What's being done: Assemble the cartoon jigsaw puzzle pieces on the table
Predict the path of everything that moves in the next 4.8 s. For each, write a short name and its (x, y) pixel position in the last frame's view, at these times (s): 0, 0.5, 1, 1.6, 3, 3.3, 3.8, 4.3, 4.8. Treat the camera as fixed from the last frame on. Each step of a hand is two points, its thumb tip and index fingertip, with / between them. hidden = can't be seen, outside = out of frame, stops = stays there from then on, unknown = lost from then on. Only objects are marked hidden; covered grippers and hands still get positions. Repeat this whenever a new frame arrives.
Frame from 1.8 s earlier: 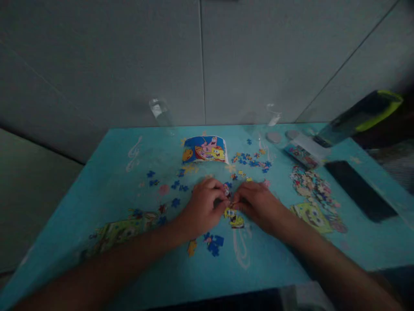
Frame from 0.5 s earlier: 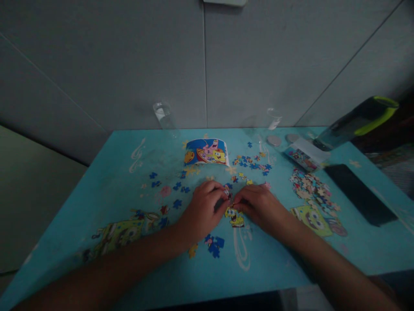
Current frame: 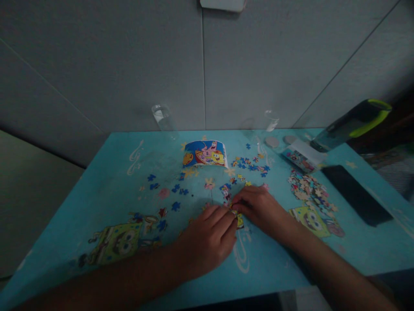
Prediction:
red and yellow puzzle piece: (231, 208) (231, 208) (237, 198) (237, 200) (232, 202) (231, 203) (230, 205) hidden hidden
left hand: (235, 235)/(240, 225) (235, 239)/(241, 221) (235, 240)/(241, 222) (234, 240)/(238, 219) (237, 246)/(240, 221) stops
right hand: (234, 206)/(234, 208) (237, 206)/(235, 210) (242, 198)/(241, 200) (243, 198)/(240, 202) (235, 201)/(232, 205) (234, 202)/(231, 204) (233, 204)/(230, 204) (234, 207)/(229, 206) (237, 212)/(231, 209)

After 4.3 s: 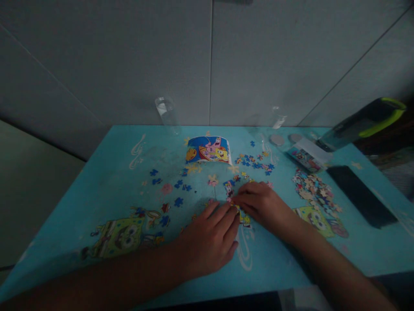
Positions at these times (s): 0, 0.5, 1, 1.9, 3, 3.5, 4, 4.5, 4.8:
left hand: (240, 244)/(242, 219) (240, 243)/(241, 219) (238, 244)/(242, 221) (236, 246)/(241, 218) (239, 245)/(239, 214) (239, 245)/(239, 213) (238, 241)/(239, 212) (236, 238)/(239, 213) (235, 235)/(235, 215)
right hand: (237, 205)/(232, 204) (241, 210)/(234, 207) (247, 207)/(232, 204) (237, 196)/(229, 191) (234, 196)/(227, 191) (236, 196)/(228, 192) (238, 202)/(232, 198) (239, 210)/(234, 199) (237, 207)/(234, 199)

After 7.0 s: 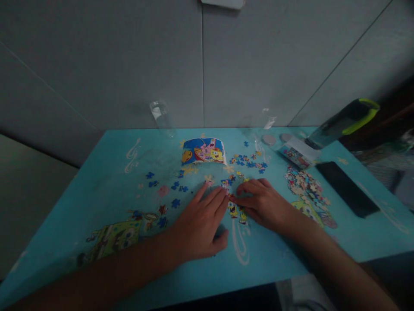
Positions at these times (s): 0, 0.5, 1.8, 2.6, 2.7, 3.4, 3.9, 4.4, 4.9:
red and yellow puzzle piece: (230, 198) (230, 198) (236, 191) (236, 191) (236, 191) (233, 194) stops
left hand: (230, 232)/(233, 200) (228, 237)/(235, 205) (233, 245)/(234, 207) (228, 236)/(234, 206) stops
right hand: (242, 206)/(228, 202) (235, 203)/(231, 197) (239, 191)/(237, 193) (244, 208)/(242, 205) (244, 205)/(242, 204) (239, 195)/(235, 195) (236, 195)/(231, 196) stops

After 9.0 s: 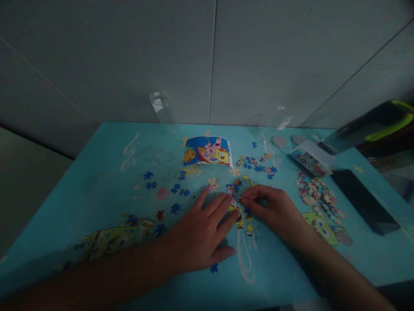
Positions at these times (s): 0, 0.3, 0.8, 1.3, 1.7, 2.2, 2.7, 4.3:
red and yellow puzzle piece: (241, 200) (242, 201) (242, 201) (237, 204) (235, 203) (235, 198) (258, 173) hidden
right hand: (243, 200)/(242, 202) (243, 201)/(238, 196) (245, 200)/(242, 201) (243, 202)/(238, 203) (242, 202)/(238, 204) (242, 199)/(236, 203) (263, 179)/(256, 174) unknown

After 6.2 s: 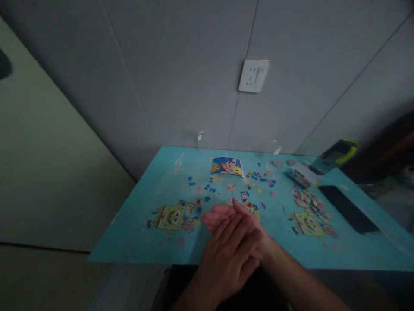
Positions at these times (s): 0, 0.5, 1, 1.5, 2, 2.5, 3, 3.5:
blue puzzle piece: (263, 201) (263, 201) (259, 201) (258, 202) (255, 201) stops
left hand: (255, 267)/(257, 235) (243, 217)/(247, 207) (250, 236)/(259, 215) (250, 246)/(258, 217) (250, 241)/(257, 218) stops
right hand: (234, 197)/(212, 206) (278, 214)/(272, 212) (260, 209)/(255, 204) (260, 209)/(259, 207) (258, 207)/(252, 203) (262, 220)/(258, 213) (261, 221)/(259, 219) (261, 222)/(259, 219)

